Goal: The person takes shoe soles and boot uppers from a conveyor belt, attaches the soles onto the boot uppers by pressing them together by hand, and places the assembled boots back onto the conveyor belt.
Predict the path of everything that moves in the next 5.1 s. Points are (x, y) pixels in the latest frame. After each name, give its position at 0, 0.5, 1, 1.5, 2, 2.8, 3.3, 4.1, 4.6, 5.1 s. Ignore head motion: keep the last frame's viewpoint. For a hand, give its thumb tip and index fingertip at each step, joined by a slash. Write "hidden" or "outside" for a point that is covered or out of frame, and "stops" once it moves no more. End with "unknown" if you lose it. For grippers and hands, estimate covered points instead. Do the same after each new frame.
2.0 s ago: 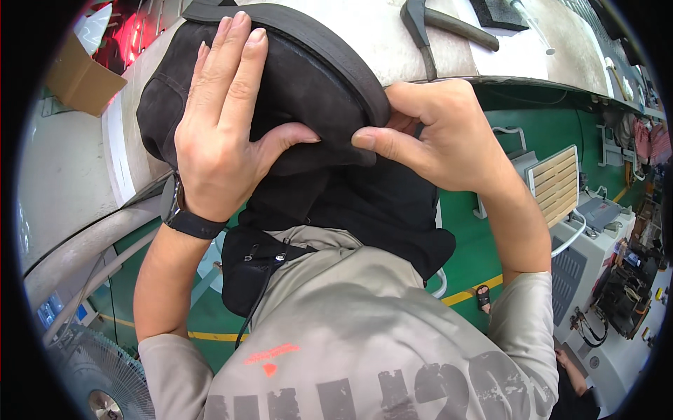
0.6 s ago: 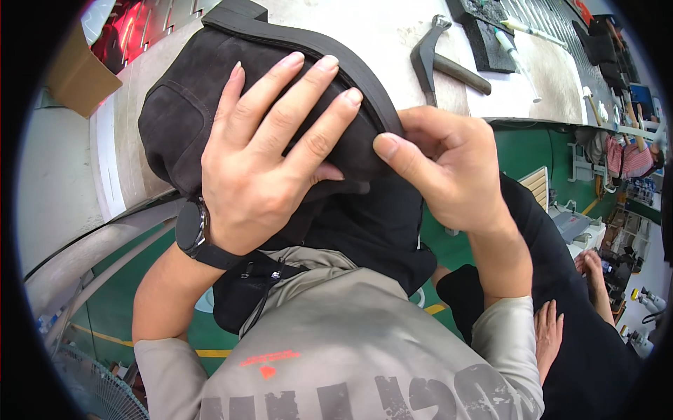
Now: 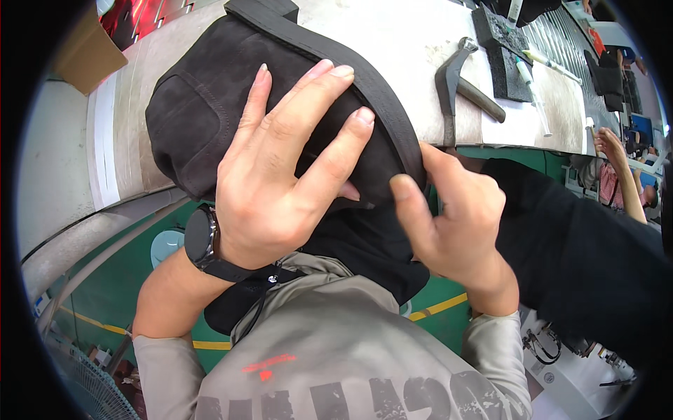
black suede boot with sole: (276, 105) (287, 117) (293, 122) (285, 115) (278, 110) (267, 112) (261, 103) (234, 5) outside outside
left hand: (334, 179)/(365, 106) (324, 164)/(360, 96) (287, 59)/(269, 29) (315, 57)/(276, 35) (305, 52)/(271, 33) (279, 41)/(262, 23) (212, 22)/outside unknown
right hand: (383, 191)/(409, 136) (354, 183)/(412, 104) (349, 171)/(385, 72) (350, 165)/(379, 74) (334, 158)/(342, 66) (323, 143)/(345, 40) (341, 162)/(365, 62) unknown

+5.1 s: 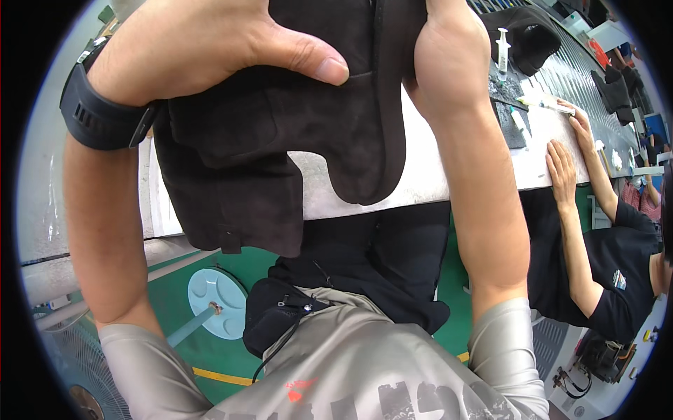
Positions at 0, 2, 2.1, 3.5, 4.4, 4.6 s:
black suede boot with sole: (289, 110) (345, 108) (347, 108) (333, 281) (286, 184) (280, 158)
left hand: (367, 92)/(297, 3) (326, 192)/(299, 5) (328, 202)/(302, 11) (328, 320)/(331, 281) (298, 244)/(320, 179) (306, 213)/(320, 160)
right hand: outside (462, 13)/outside (473, 25)/outside (430, 359)/(438, 334) (374, 277)/(392, 228) (339, 226)/(375, 160)

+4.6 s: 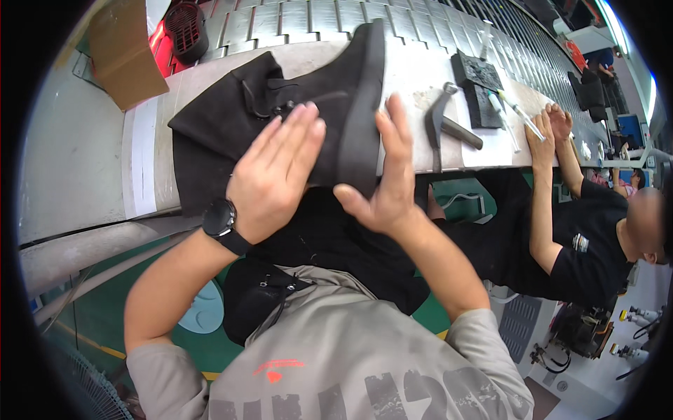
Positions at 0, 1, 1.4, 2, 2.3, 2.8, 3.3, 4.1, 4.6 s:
black suede boot with sole: (289, 115) (306, 137) (302, 140) (305, 140) (305, 138) (303, 134) (313, 129) (300, 118) (315, 130)
left hand: (306, 175)/(330, 120) (367, 230)/(336, 110) (369, 233)/(341, 117) (370, 227)/(354, 125) (372, 228)/(354, 127) (367, 217)/(352, 111) (383, 193)/(366, 76) (385, 167)/(365, 89) (388, 179)/(370, 82)
right hand: (342, 186)/(385, 122) (380, 160)/(358, 138) (376, 167)/(366, 151) (381, 171)/(370, 149) (395, 157)/(384, 116) (399, 153)/(395, 113) (394, 130)/(381, 140) (393, 65)/(403, 40) (413, 120)/(419, 135)

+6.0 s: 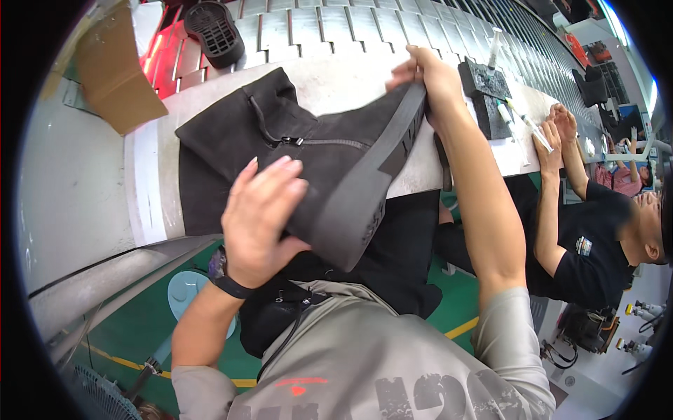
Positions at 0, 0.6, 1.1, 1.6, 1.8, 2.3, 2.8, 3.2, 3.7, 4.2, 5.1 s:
black suede boot with sole: (310, 163) (314, 167) (325, 169) (327, 168) (337, 175) (324, 149) (379, 156) (360, 247) (354, 249) (359, 235) (380, 236)
left hand: (307, 230)/(293, 171) (341, 65)/(316, 87) (326, 73)/(329, 65) (324, 73)/(317, 67) (364, 124)/(363, 67) (357, 199)/(432, 153) (360, 25)/(356, 7) (349, 170)/(318, 92) (333, 195)/(335, 136) (310, 111)/(352, 120) (308, 92)/(359, 122)
right hand: (408, 48)/(394, 68) (405, 40)/(363, 52) (357, 58)/(352, 65) (368, 221)/(401, 139) (376, 239)/(407, 155) (375, 254)/(425, 182) (392, 216)/(458, 179) (377, 264)/(390, 223) (360, 271)/(385, 235) (386, 73)/(371, 50) outside

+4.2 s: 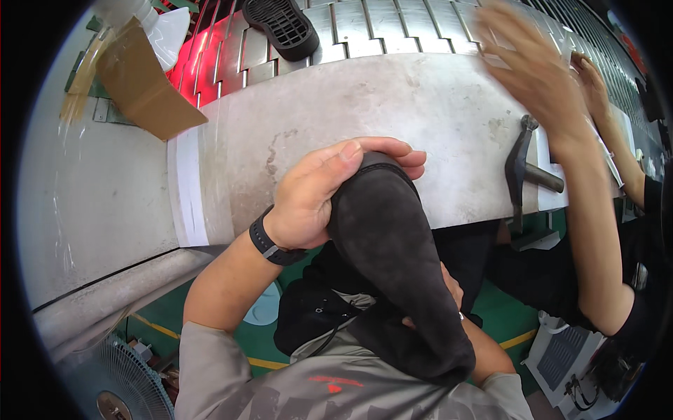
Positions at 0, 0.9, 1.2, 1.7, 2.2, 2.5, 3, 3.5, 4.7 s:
black suede boot with sole: (400, 268) (416, 282) (405, 293) (410, 272) (409, 274) (364, 299) (378, 401) (394, 381) outside
left hand: (346, 136)/(401, 140) (343, 112)/(408, 145) (334, 109)/(409, 147) (347, 140)/(403, 128) (345, 135)/(394, 128) (322, 139)/(350, 124) (384, 283)/(420, 217) (408, 276)/(431, 219) (331, 223)/(320, 204)
right hand: (444, 79)/(424, 51) outside (486, 196)/(497, 166) (434, 284)/(456, 253) (425, 296)/(461, 256) (385, 317)/(426, 270) (490, 209)/(434, 263) (473, 213)/(453, 240) outside/(455, 2)

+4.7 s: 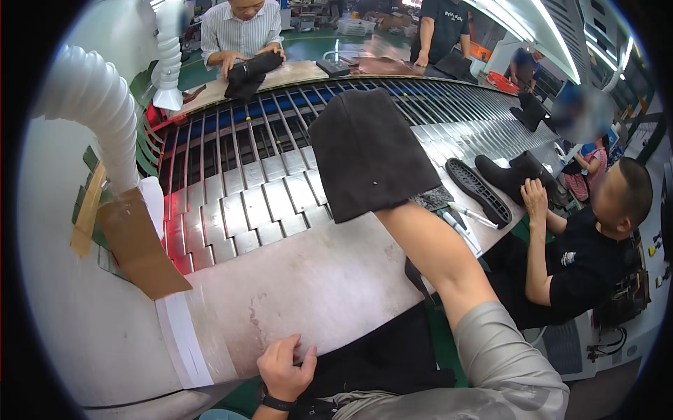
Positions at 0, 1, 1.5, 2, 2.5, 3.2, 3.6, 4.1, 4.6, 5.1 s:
black suede boot with sole: (370, 152) (345, 163) stops
left hand: (308, 346)/(297, 335) (307, 335)/(300, 328) (298, 337)/(293, 332) (286, 348)/(283, 344) (285, 332)/(283, 333) outside/(289, 419) outside outside (272, 334)/(267, 337) (285, 332)/(279, 333)
right hand: (350, 160)/(347, 158) (325, 284)/(327, 263) (333, 302)/(334, 285) (346, 342)/(340, 325) (336, 323)/(339, 314) (332, 325)/(338, 321) (330, 330)/(337, 325) (329, 332)/(339, 326) (326, 334)/(335, 327) (333, 330)/(341, 325)

